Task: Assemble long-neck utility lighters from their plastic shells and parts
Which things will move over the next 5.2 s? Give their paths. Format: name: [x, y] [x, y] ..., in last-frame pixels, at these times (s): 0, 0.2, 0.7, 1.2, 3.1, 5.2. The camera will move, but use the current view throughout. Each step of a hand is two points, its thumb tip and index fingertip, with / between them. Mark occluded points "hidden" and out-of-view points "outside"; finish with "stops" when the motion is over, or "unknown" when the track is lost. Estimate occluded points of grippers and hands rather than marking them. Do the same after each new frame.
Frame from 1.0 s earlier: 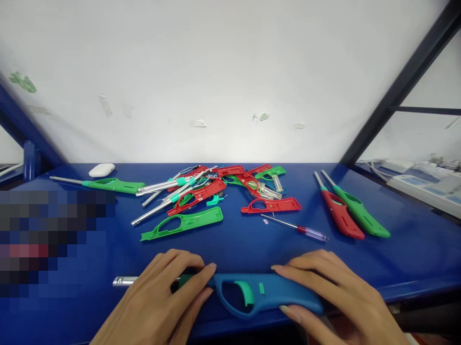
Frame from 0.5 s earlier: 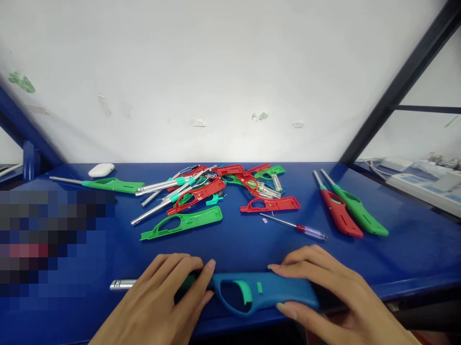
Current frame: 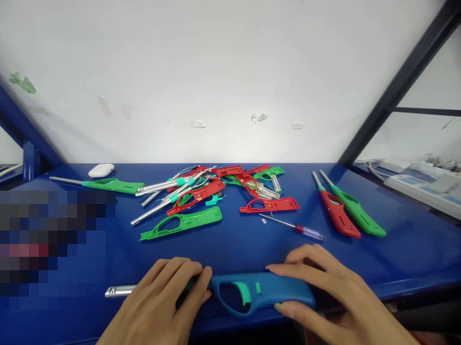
blue long-neck utility lighter: [236, 292] [238, 292] [232, 281] [231, 283] [247, 240] [259, 233]
left hand: [180, 299]/[211, 278] [191, 290]/[214, 274] [174, 282]/[201, 263] [177, 285]/[205, 263] [195, 255]/[219, 228] [200, 277]/[226, 264]
right hand: [282, 300]/[271, 272] [273, 303]/[259, 271] [256, 295]/[251, 266] [251, 299]/[240, 271] [281, 279]/[260, 231] [273, 275]/[253, 221]

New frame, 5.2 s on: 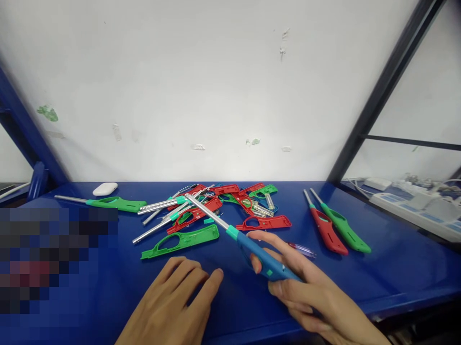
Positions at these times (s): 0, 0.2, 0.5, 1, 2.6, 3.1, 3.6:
blue long-neck utility lighter: [254, 249] [240, 248] [230, 231] [225, 239] hidden [212, 284] [223, 281]
right hand: [266, 290]/[248, 238] [251, 285]/[238, 229] [227, 260]/[232, 213] [227, 269]/[228, 218] unknown

